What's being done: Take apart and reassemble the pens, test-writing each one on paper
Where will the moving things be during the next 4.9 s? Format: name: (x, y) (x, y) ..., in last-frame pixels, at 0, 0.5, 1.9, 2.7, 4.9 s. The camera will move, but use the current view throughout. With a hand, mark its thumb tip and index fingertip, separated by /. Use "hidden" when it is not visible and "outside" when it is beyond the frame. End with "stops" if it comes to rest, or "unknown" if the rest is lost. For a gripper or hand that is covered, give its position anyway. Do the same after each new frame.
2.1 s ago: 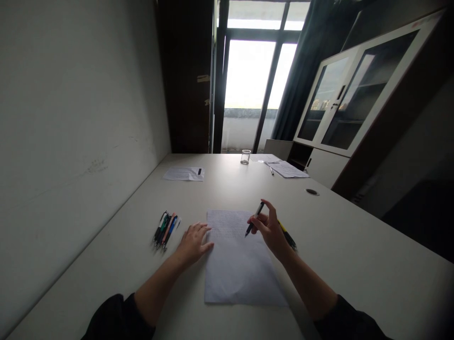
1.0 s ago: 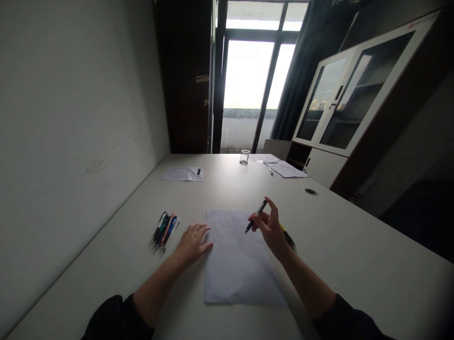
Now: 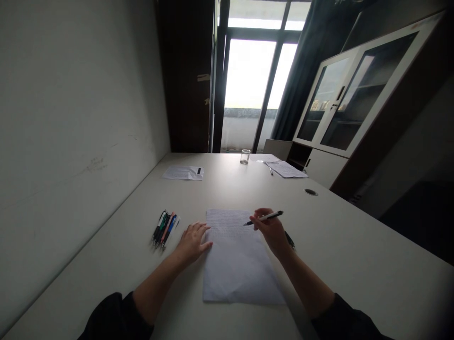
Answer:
black and silver click pen: (264, 218) (261, 224) (257, 225) (257, 225) (287, 213)
left hand: (211, 243)/(211, 229) (211, 243)/(218, 233) (213, 243)/(220, 238) stops
right hand: (252, 217)/(258, 210) (249, 220)/(243, 223) (246, 228)/(249, 235) (246, 228)/(249, 235) (282, 215)/(285, 204)

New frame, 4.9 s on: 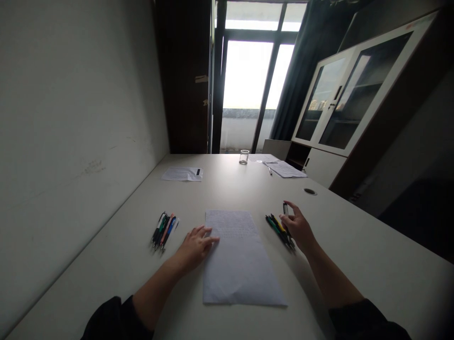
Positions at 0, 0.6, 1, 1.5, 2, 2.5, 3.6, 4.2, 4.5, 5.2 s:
black and silver click pen: (287, 213) (284, 214) (285, 216) hidden hidden hidden (287, 226) stops
white pen barrel: (173, 229) (173, 229) (173, 229) (173, 229) (179, 225) (184, 219) (220, 234) (221, 238) (222, 236) (222, 240)
white pen tip section: (165, 246) (165, 246) hidden hidden hidden (182, 239) (227, 237) stops
left hand: (211, 244)/(219, 239) (210, 245)/(218, 234) (193, 226)/(195, 218) (177, 226)/(173, 218) (177, 228)/(174, 226) (184, 216)/(182, 220) (213, 239)/(216, 235) (217, 244)/(221, 244) (217, 244)/(219, 245) (216, 243)/(216, 244)
right hand: (282, 215)/(284, 204) (281, 216)/(282, 210) (281, 219)/(284, 215) (280, 222)/(282, 216) (281, 222)/(282, 217) (275, 216)/(273, 215) (228, 236)/(229, 247) (225, 240)/(229, 249) (225, 241)/(225, 244) (227, 239)/(228, 247)

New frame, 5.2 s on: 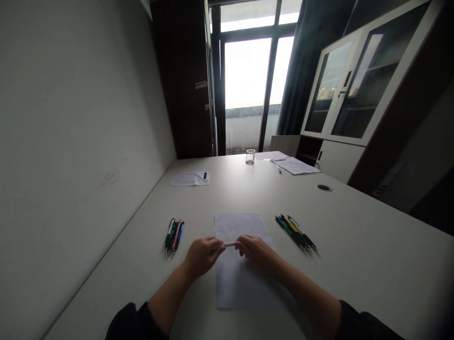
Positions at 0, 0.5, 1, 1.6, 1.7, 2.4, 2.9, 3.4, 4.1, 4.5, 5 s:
white pen barrel: (226, 246) (227, 245) (227, 247) (227, 245) (227, 245) (226, 245) (226, 246) (226, 245) (225, 245) (224, 241) (217, 239)
white pen tip section: (234, 244) (234, 244) (234, 247) (234, 244) (234, 243) (234, 244) (234, 245) (234, 245) (236, 244) (235, 238) (241, 230)
right hand: (236, 243)/(238, 252) (236, 244)/(235, 247) (236, 244)/(237, 248) (235, 245)/(235, 245) (235, 246)/(234, 243) (235, 243)/(234, 246) (236, 243)/(235, 245) (235, 244)/(235, 247) (235, 247)/(234, 240) (239, 236)/(237, 237) (246, 229)/(244, 227)

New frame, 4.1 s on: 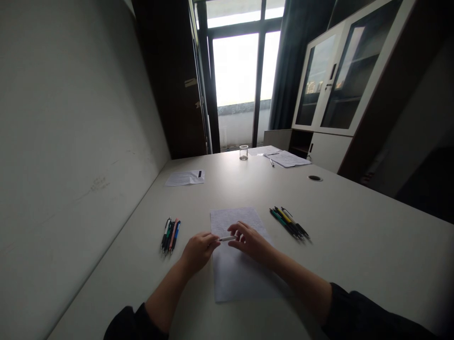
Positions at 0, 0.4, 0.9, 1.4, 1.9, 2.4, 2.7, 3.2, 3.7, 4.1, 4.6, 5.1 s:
white pen barrel: (221, 240) (220, 236) (214, 235) (209, 233) (209, 233) (209, 234) (209, 234) (209, 234) (213, 237) (215, 235) (216, 233) (214, 231)
white pen tip section: (232, 238) (230, 232) (236, 225) (236, 231) (227, 241) stops
thin dark ink refill: hidden hidden (223, 231) (217, 227) (217, 227) (218, 228) (217, 228) (217, 228) (223, 232) (224, 233) (229, 229) (235, 224)
left hand: (219, 242)/(222, 242) (217, 241)/(223, 237) (213, 238)/(218, 238) (208, 234)/(212, 235) (209, 235)/(213, 235) (210, 236)/(214, 235) (210, 235)/(214, 236) (210, 235)/(214, 236) (214, 239)/(218, 238) (217, 238)/(221, 236) (217, 237)/(220, 234) (216, 235)/(218, 232)
right hand: (231, 241)/(229, 235) (234, 230)/(233, 232) (241, 222)/(239, 221) (236, 230)/(235, 229) (229, 239)/(227, 237) (228, 240)/(226, 238) (229, 241)/(226, 238) (229, 240)/(227, 237) (232, 233)/(229, 229) (232, 234)/(230, 233) (236, 229)/(234, 229) (241, 224)/(241, 224)

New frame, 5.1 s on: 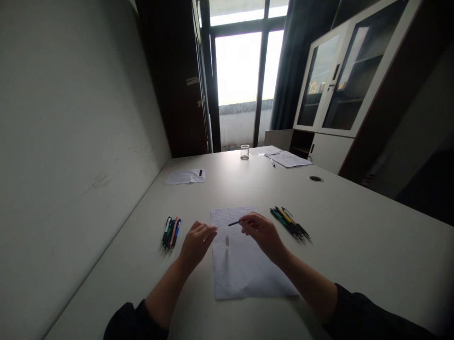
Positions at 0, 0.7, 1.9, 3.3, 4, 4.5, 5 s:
white pen barrel: (214, 230) (214, 229) (214, 226) (250, 233) (247, 237) stops
thin dark ink refill: (236, 223) (239, 236) (238, 250) stops
right hand: (242, 223)/(241, 223) (245, 240)/(239, 243) (244, 249)/(238, 252) (248, 226)/(249, 227) (244, 232)/(244, 232) (244, 234)/(243, 230) (258, 216)/(254, 215)

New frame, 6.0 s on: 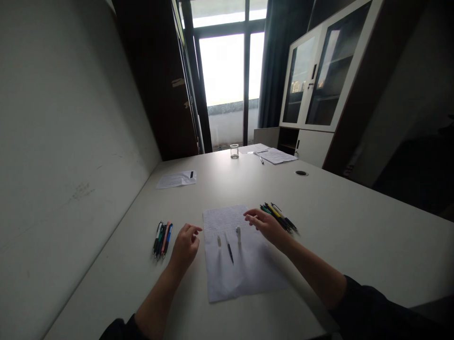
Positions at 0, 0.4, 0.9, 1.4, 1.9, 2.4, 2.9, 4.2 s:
white pen barrel: (238, 234) (238, 234) (238, 234) (235, 225) (221, 240) (220, 242) (207, 236) (206, 232)
thin dark ink refill: (229, 249) (229, 249) (229, 249) (229, 249) (229, 249) (229, 249) (229, 249) (233, 230)
left hand: (194, 238)/(204, 232) (197, 237)/(204, 233) (198, 237)/(205, 234) (201, 235)/(206, 233) (216, 243)/(218, 233) (217, 244)/(221, 239) (204, 233)/(209, 234) (207, 234)/(209, 236)
right hand: (248, 217)/(245, 218) (245, 219)/(243, 220) (239, 234)/(236, 228) (242, 226)/(243, 225) (231, 245)/(236, 241) (228, 251)/(231, 247) (232, 247)/(228, 247) (235, 235)/(234, 233)

